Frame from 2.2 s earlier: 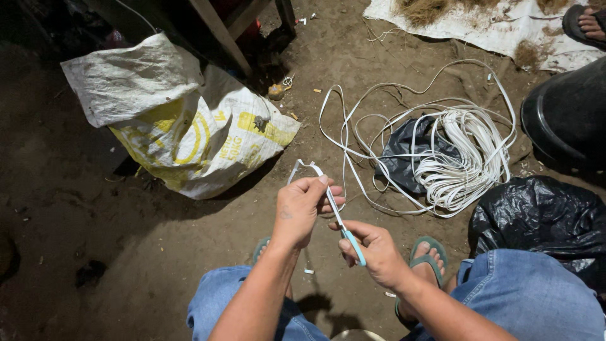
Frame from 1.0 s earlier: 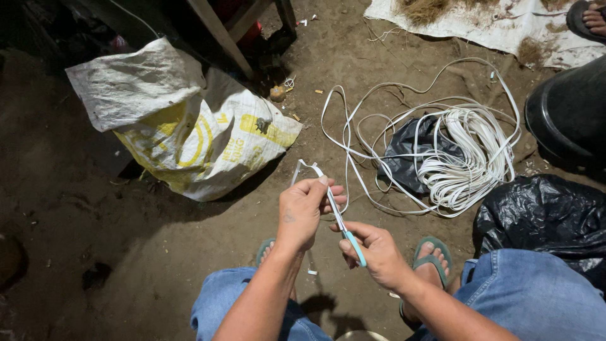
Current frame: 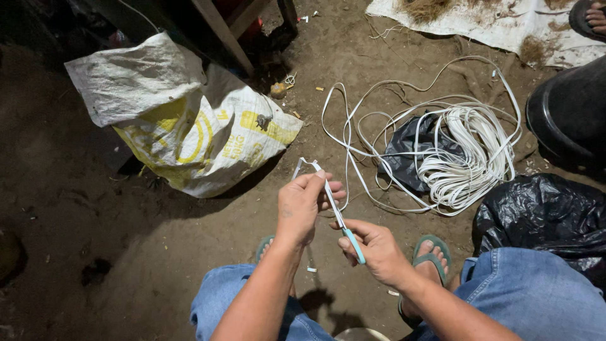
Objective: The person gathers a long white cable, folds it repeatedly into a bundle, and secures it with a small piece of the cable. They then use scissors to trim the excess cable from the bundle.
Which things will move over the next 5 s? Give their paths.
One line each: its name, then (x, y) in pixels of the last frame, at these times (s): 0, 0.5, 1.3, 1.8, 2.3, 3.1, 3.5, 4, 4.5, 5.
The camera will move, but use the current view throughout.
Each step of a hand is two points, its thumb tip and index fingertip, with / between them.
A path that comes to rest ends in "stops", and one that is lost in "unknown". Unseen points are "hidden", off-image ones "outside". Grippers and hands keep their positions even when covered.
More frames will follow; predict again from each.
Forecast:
right hand: (340, 242)/(332, 225) (356, 236)/(334, 236) (360, 238)/(340, 240) (358, 236)/(338, 240) (345, 241)/(334, 232) stops

